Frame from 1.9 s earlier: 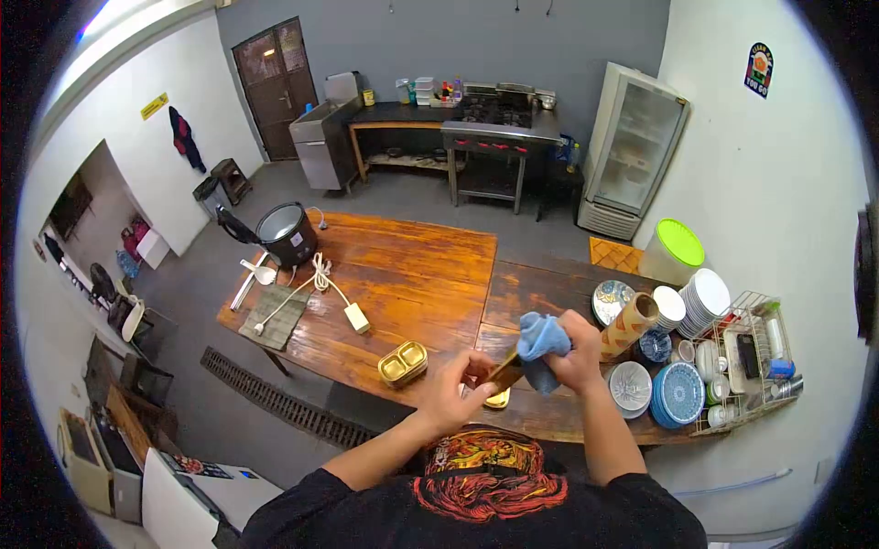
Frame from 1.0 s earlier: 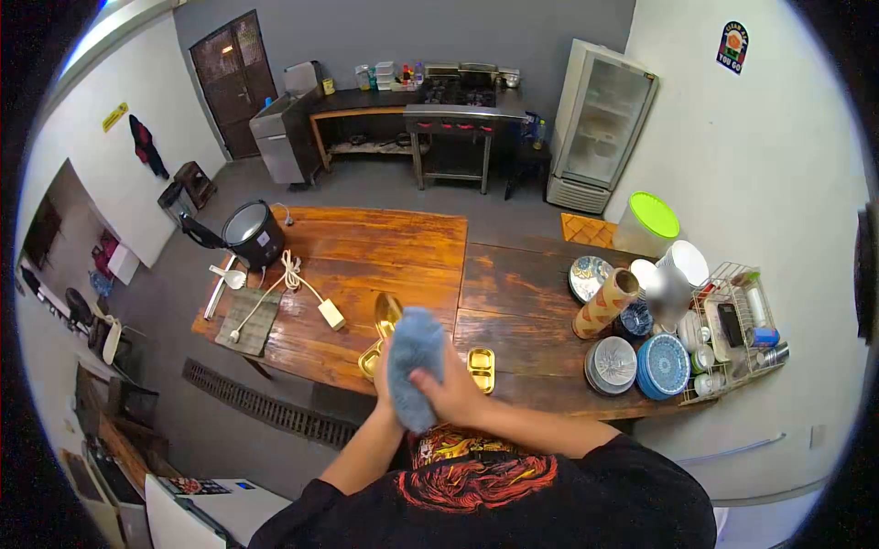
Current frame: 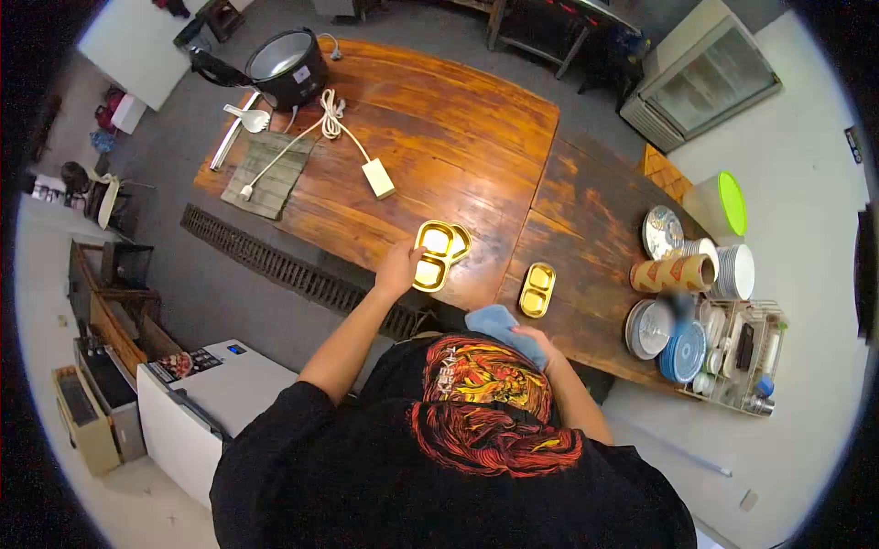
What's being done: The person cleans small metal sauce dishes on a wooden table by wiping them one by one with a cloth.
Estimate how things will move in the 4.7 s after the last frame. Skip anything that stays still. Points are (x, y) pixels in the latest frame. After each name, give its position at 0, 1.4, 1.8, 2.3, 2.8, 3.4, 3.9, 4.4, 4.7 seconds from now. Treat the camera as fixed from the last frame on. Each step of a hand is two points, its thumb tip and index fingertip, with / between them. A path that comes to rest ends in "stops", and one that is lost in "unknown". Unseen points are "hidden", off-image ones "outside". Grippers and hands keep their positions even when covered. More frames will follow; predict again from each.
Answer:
blue cloth: (504, 334) (605, 294) (660, 311) (687, 338) (669, 334) (656, 331) (629, 328) (652, 296) (624, 329)
left hand: (419, 249)/(412, 254) (595, 290)/(596, 285) (640, 282)/(649, 269) (677, 324)/(692, 311) (661, 310)/(659, 309) (656, 319)/(655, 289) (599, 329)/(608, 307) (638, 322)/(648, 299) (613, 367)/(627, 362)
right hand: (535, 319)/(513, 319) (612, 345)/(625, 323) (647, 370)/(657, 355) (694, 341)/(709, 328) (690, 341)/(697, 313) (658, 343)/(674, 324) (658, 332)/(657, 318) (662, 315)/(638, 307) (636, 336)/(622, 328)

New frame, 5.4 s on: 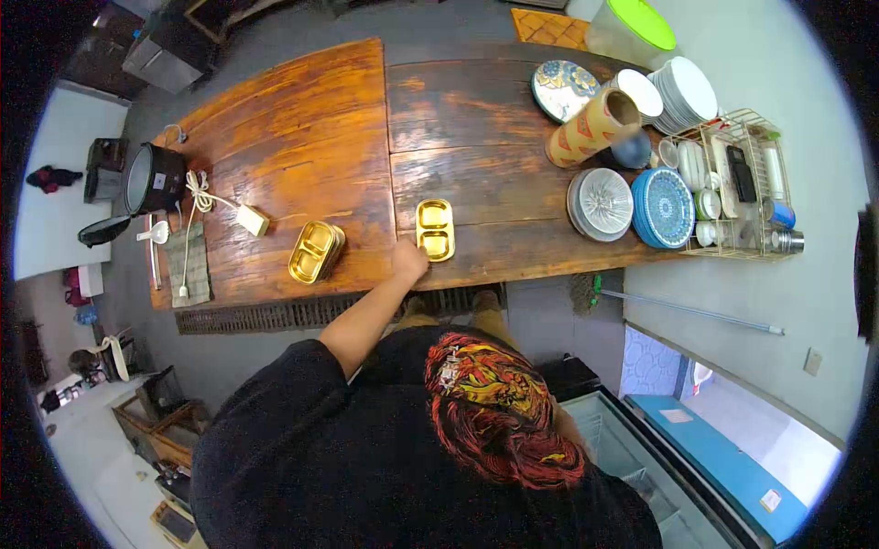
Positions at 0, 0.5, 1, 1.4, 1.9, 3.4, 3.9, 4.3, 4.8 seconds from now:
blue cloth: (548, 287) (563, 304) (564, 189) (546, 247) (499, 226) (397, 302) (403, 329) (427, 289) (435, 294)
gold two-compartment sauce dish: (434, 229) (432, 229) (545, 243) (515, 272) (505, 302) (403, 333) (404, 277) (418, 350) (418, 364)
left hand: (423, 251)/(418, 252) (407, 237)/(401, 239) (520, 273)/(525, 232) (527, 304)/(501, 239) (494, 314)/(467, 253) (415, 335)/(380, 273) (420, 343)/(409, 299) (427, 353)/(400, 297) (428, 360)/(399, 311)
right hand: (544, 392)/(553, 382) (566, 297)/(567, 274) (557, 220)/(576, 175) (548, 264)/(568, 214) (528, 290)/(509, 260) (450, 319)/(400, 286) (434, 345)/(390, 340) (445, 316)/(408, 303) (443, 318)/(416, 298)

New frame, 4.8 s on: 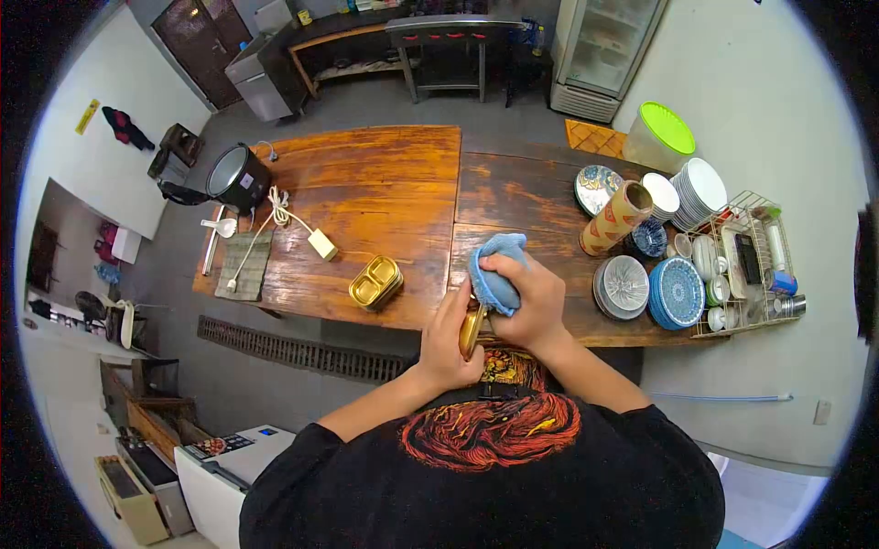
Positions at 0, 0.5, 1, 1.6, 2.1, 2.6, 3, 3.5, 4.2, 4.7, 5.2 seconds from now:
blue cloth: (497, 270) (496, 266) (498, 279) (500, 314) (487, 330) (479, 344) (498, 244) (498, 265) (562, 289) (631, 310) (648, 274)
gold two-compartment sauce dish: (474, 323) (470, 314) (470, 311) (463, 307) (446, 310) (428, 311) (476, 310) (490, 316) (548, 305) (622, 278) (645, 246)
left hand: (476, 338)/(470, 277) (471, 338)/(461, 279) (468, 338)/(456, 286) (467, 334)/(444, 285) (460, 340)/(430, 290) (466, 354)/(406, 304) (449, 334)/(462, 278) (507, 330)/(506, 312) (562, 321)/(557, 306) (627, 311)/(620, 292) (654, 279)/(637, 253)
right hand: (496, 297)/(486, 263) (494, 294)/(490, 242) (493, 297)/(486, 239) (486, 312)/(471, 280) (475, 321)/(460, 307) (456, 332)/(438, 316) (501, 266)/(494, 246) (504, 287)/(497, 254) (565, 313)/(568, 285) (631, 336)/(625, 308) (647, 300)/(642, 269)

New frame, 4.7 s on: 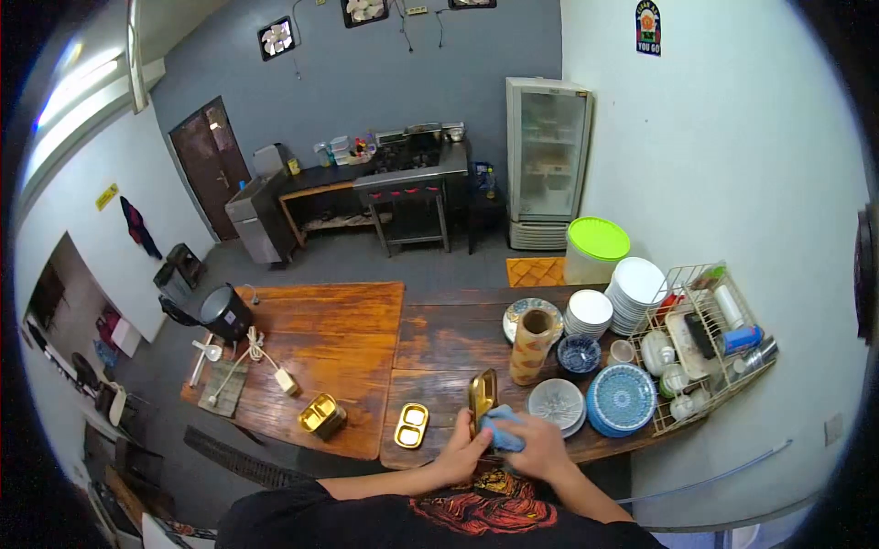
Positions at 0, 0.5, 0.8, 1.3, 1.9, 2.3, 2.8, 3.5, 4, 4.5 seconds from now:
blue cloth: (501, 428) (500, 393) (461, 405) (366, 372) (281, 420) (294, 396) (285, 411) (293, 392) (303, 424) (321, 425)
gold two-compartment sauce dish: (482, 401) (478, 369) (423, 351) (354, 396) (265, 405) (279, 406) (281, 411) (282, 418) (275, 405) (304, 389)
left hand: (487, 429)/(486, 413) (485, 397)/(480, 376) (406, 372)/(423, 343) (342, 387)/(359, 391) (264, 409)/(276, 413) (277, 410)/(284, 414) (292, 425)/(290, 417) (283, 434)/(281, 424) (273, 420)/(269, 410) (298, 396)/(300, 391)
right hand: (506, 452)/(494, 427) (503, 417)/(492, 390) (461, 413)/(450, 396) (365, 393)/(367, 374) (284, 437)/(282, 423) (288, 398)/(295, 397) (294, 421)/(282, 403) (293, 409)/(290, 388) (301, 417)/(303, 409) (322, 430)/(321, 425)

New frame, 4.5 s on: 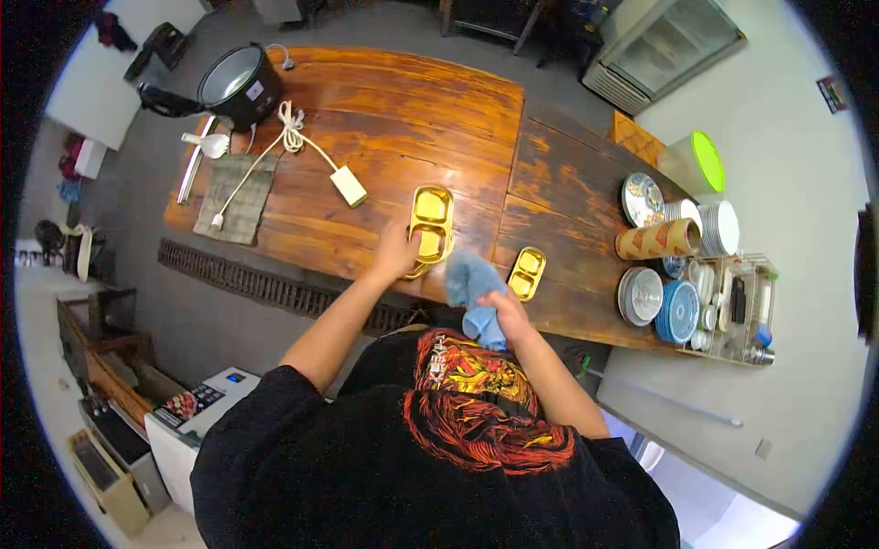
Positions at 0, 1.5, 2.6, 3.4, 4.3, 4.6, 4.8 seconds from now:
blue cloth: (475, 294) hidden (684, 309) (706, 318) (636, 359) (655, 326) (644, 328)
gold two-compartment sauce dish: (430, 225) (419, 248) stops
gold two-compartment sauce dish: (526, 273) (526, 273) (666, 286) (682, 322) (622, 300) (608, 315) (596, 319)
left hand: (416, 234)/(415, 223) (484, 273)/(473, 267) (666, 326)/(669, 296) (699, 326)/(696, 315) (628, 304)/(639, 285) (620, 316)/(626, 290) (604, 334)/(608, 294)
right hand: (482, 304)/(471, 290) (586, 392)/(583, 379) (681, 326)/(686, 294) (701, 332)/(708, 313) (641, 354)/(631, 341) (652, 348)/(650, 323) (644, 340)/(653, 320)

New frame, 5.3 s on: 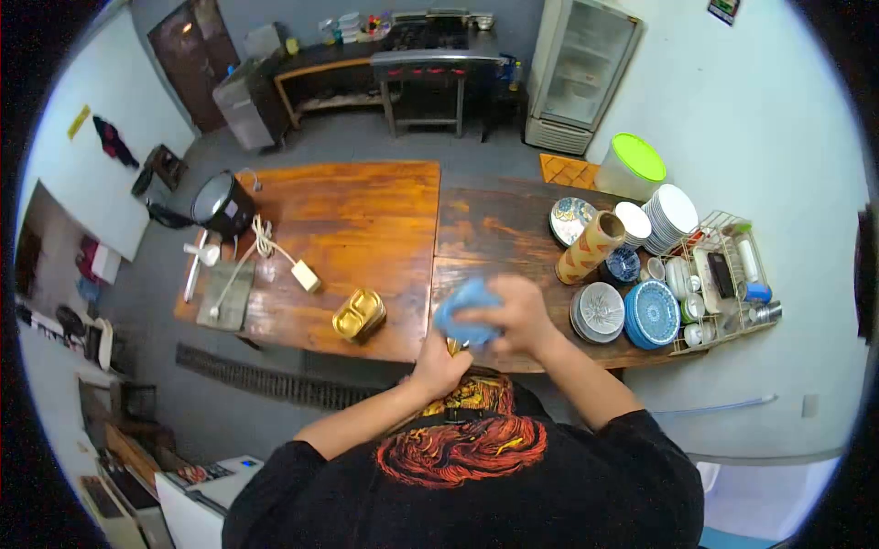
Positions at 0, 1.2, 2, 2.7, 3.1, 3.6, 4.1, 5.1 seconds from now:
blue cloth: (468, 312) (481, 284) (474, 299) (468, 338) (465, 302) (467, 320) (523, 266) (544, 284)
gold two-compartment sauce dish: (457, 342) (472, 328) (453, 318) (425, 327) (426, 319) (438, 346) (509, 315) (498, 295)
left hand: (461, 357)/(455, 307) (474, 358)/(461, 295) (460, 343)/(448, 293) (433, 345)/(425, 314) (437, 341)/(440, 315) (435, 339)/(432, 319) (466, 343)/(450, 308) (493, 302)/(485, 279)
right hand: (482, 323)/(462, 302) (484, 307)/(473, 274) (465, 310)/(455, 276) (457, 340)/(449, 309) (460, 324)/(453, 285) (457, 332)/(448, 307) (519, 290)/(520, 268) (539, 282)/(531, 269)

